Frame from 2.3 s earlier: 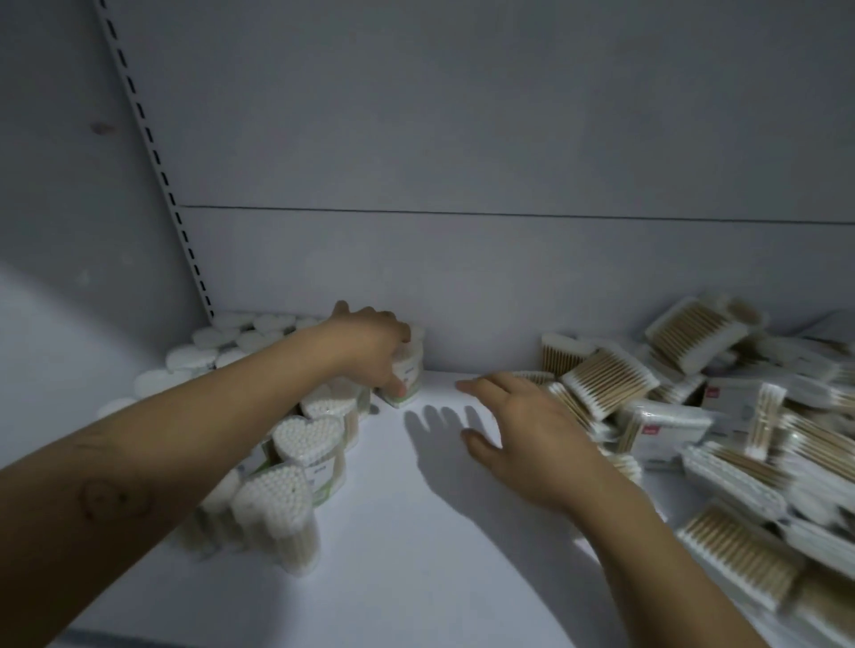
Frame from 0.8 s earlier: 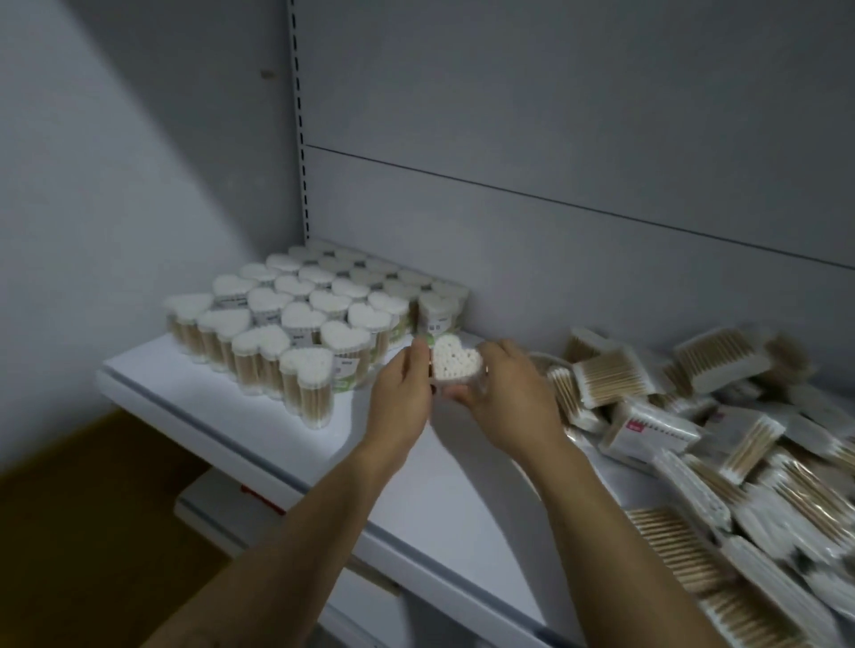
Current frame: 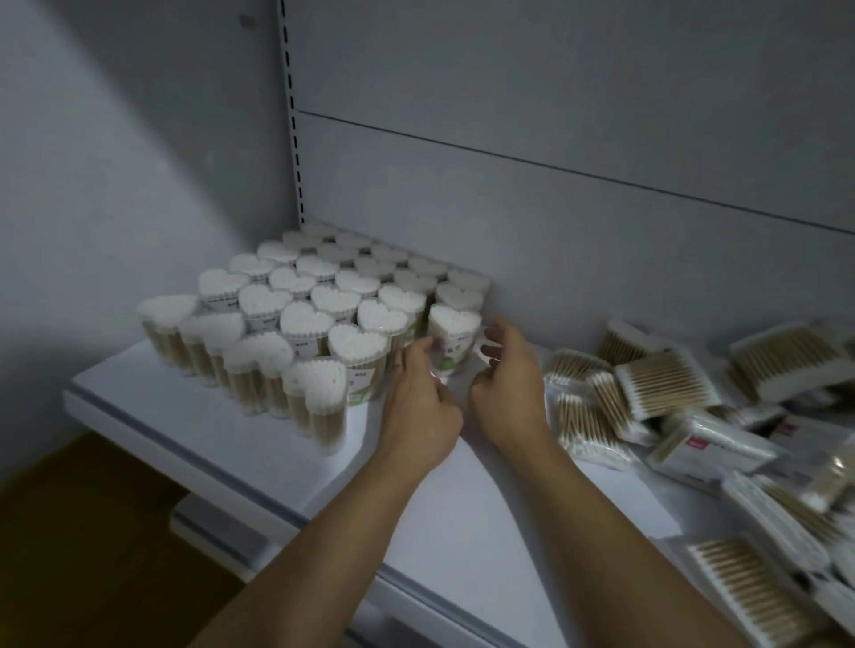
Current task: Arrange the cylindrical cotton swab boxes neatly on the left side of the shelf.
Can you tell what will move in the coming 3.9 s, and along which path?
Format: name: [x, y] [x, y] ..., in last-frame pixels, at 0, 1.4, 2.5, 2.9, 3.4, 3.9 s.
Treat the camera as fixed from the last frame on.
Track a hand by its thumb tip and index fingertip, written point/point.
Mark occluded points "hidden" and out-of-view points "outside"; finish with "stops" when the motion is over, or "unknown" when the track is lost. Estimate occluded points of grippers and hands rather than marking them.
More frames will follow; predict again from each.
left hand: [436, 391]/[436, 337] outside outside outside outside outside
right hand: [484, 372]/[484, 319] outside outside outside outside outside

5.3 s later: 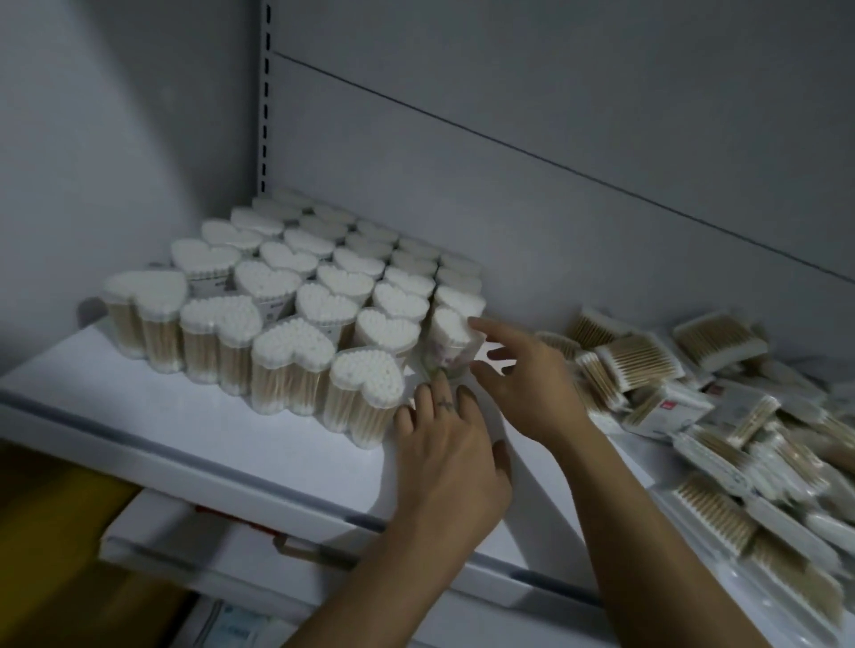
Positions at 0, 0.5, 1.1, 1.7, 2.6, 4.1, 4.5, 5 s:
heart-shaped cotton swab box: hidden hidden hidden outside [525, 398] [449, 363] stops
left hand: [493, 467]/[454, 420] [501, 424]/[460, 354] outside outside [553, 423]/[539, 365] [640, 472]/[638, 452] outside outside
right hand: [473, 360]/[470, 317] [488, 385]/[490, 311] outside outside [522, 428]/[531, 370] [669, 484]/[672, 426] outside outside

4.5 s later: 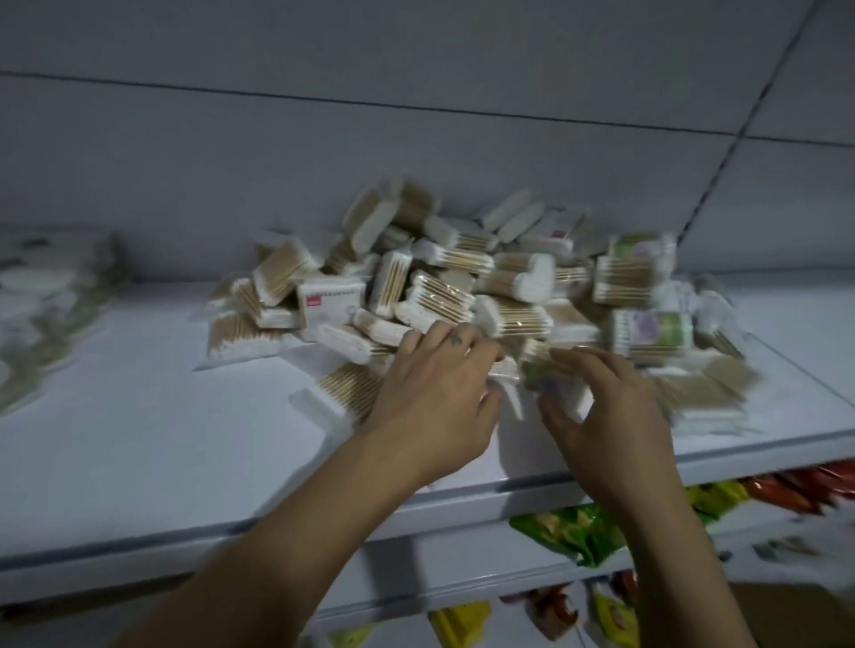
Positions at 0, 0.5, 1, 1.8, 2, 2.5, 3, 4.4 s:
heart-shaped cotton swab box: [552, 373] [569, 383] [442, 297] outside outside outside outside outside
heart-shaped cotton swab box: [652, 331] [652, 331] [652, 331] hidden hidden hidden hidden [668, 300]
left hand: [506, 379]/[503, 348] [571, 400]/[577, 348] [443, 342]/[431, 297] outside outside outside [96, 399]/[109, 355] [647, 326]/[641, 286]
right hand: [541, 396]/[549, 351] [574, 397]/[569, 358] [453, 287]/[462, 267] outside outside outside [150, 398]/[145, 330] [667, 317]/[686, 278]

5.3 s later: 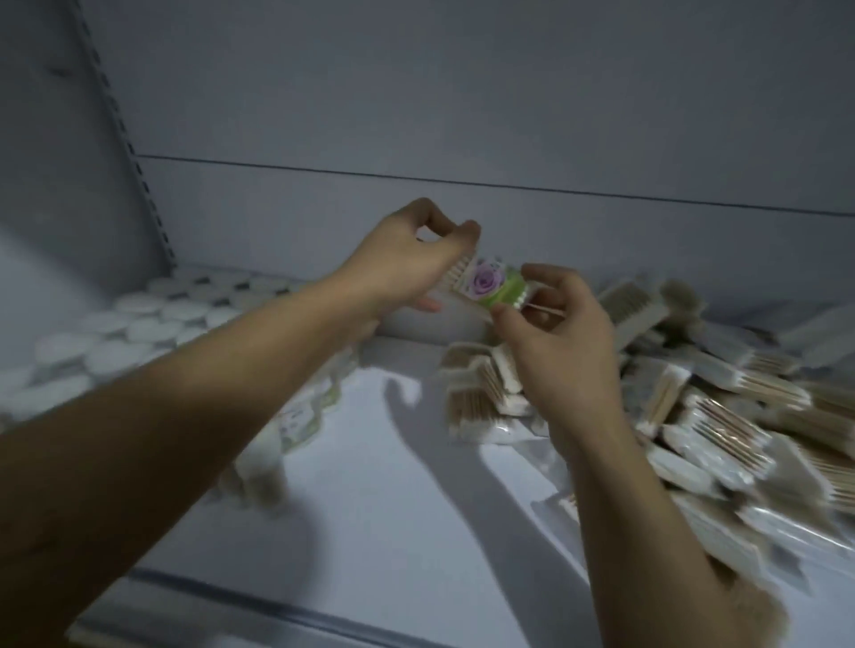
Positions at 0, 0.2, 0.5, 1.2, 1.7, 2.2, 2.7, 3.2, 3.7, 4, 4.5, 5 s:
heart-shaped cotton swab box: [488, 282] [419, 268] [414, 273] [395, 318] stops
heart-shaped cotton swab box: outside outside outside outside outside outside outside outside outside [716, 330] [411, 301] [390, 342]
left hand: [477, 223]/[457, 242] [418, 251]/[404, 229] [411, 277]/[425, 233] [391, 310]/[401, 295] [438, 339]/[457, 294] [796, 392]/[823, 330] outside outside outside [719, 325]/[713, 308] [438, 297]/[403, 302] [405, 351]/[401, 300]
right hand: [493, 305]/[515, 268] [420, 305]/[442, 274] [401, 329]/[428, 293] [407, 359]/[426, 326] [443, 341]/[469, 301] [792, 424]/[834, 371] outside outside outside [730, 350]/[681, 333] [408, 330]/[435, 296] [412, 381]/[416, 345]

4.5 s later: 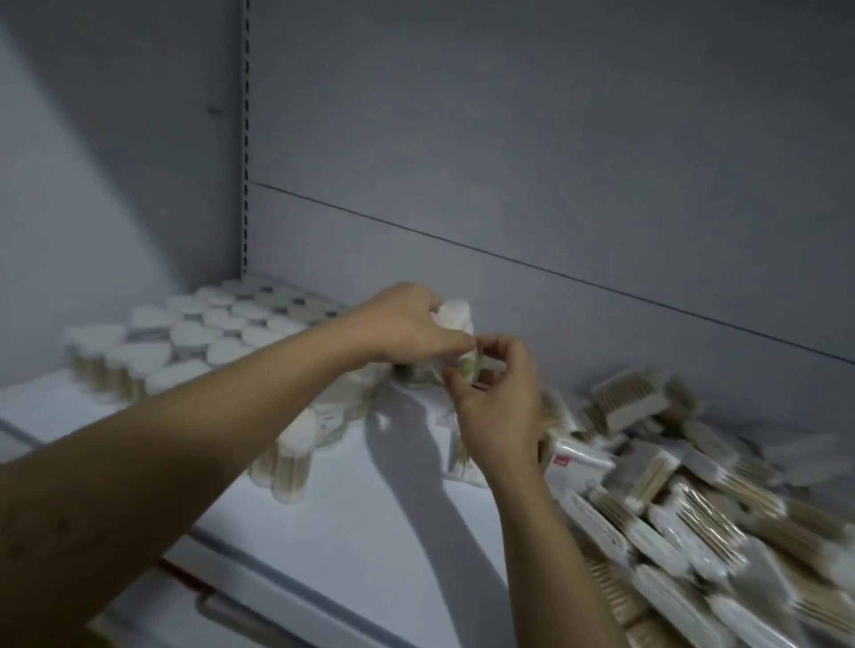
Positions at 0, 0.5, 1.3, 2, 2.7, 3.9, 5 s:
heart-shaped cotton swab box: [454, 341] [420, 373] [411, 373] [419, 363] stops
heart-shaped cotton swab box: outside outside outside outside outside outside [417, 380]
left hand: [477, 342]/[446, 340] [431, 385]/[436, 341] [413, 373]/[423, 343] [472, 367]/[483, 327] outside outside [430, 393]/[438, 352]
right hand: [445, 364]/[474, 342] [433, 412]/[443, 382] [428, 405]/[438, 378] [484, 387]/[517, 344] outside outside [411, 392]/[422, 364]

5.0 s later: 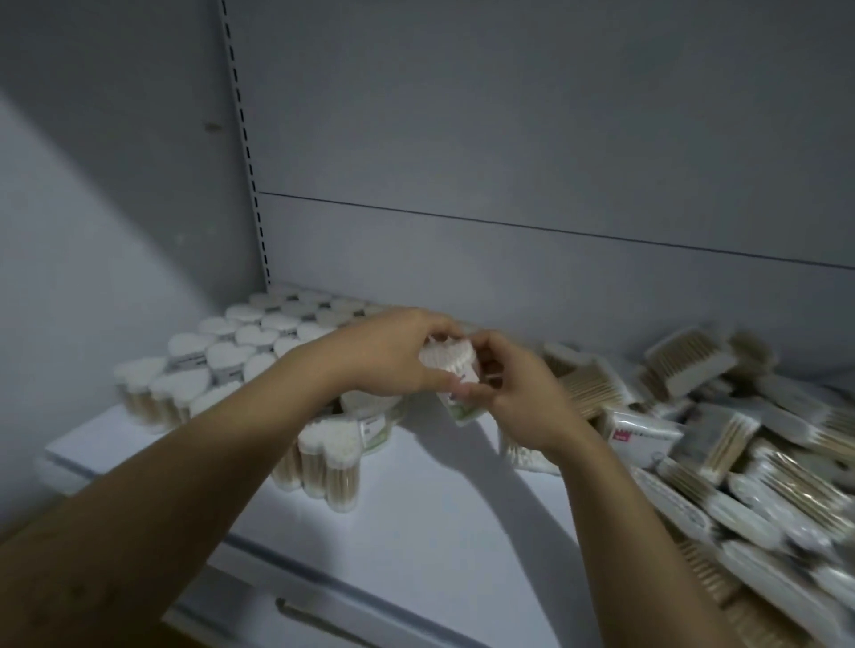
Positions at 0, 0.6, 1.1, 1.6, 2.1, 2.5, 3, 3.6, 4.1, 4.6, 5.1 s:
heart-shaped cotton swab box: hidden hidden hidden hidden [599, 388] [583, 392] [644, 325] [533, 385] [438, 408] [439, 411] [431, 396]
left hand: [470, 387]/[472, 341] [461, 396]/[460, 343] [475, 383]/[472, 350] [630, 450]/[640, 369] [564, 387]/[550, 343] [564, 408]/[527, 346] [578, 388]/[540, 342] [540, 416]/[518, 374] [451, 451]/[416, 410] [449, 460]/[435, 429] [449, 472]/[444, 416]
right hand: [450, 387]/[457, 355] [462, 415]/[492, 342] [479, 421]/[493, 358] [690, 455]/[706, 390] [615, 421]/[608, 377] [579, 385]/[587, 370] [641, 337]/[655, 309] [532, 411]/[552, 342] [437, 416]/[443, 371] [466, 423]/[449, 396] [458, 436]/[439, 373]

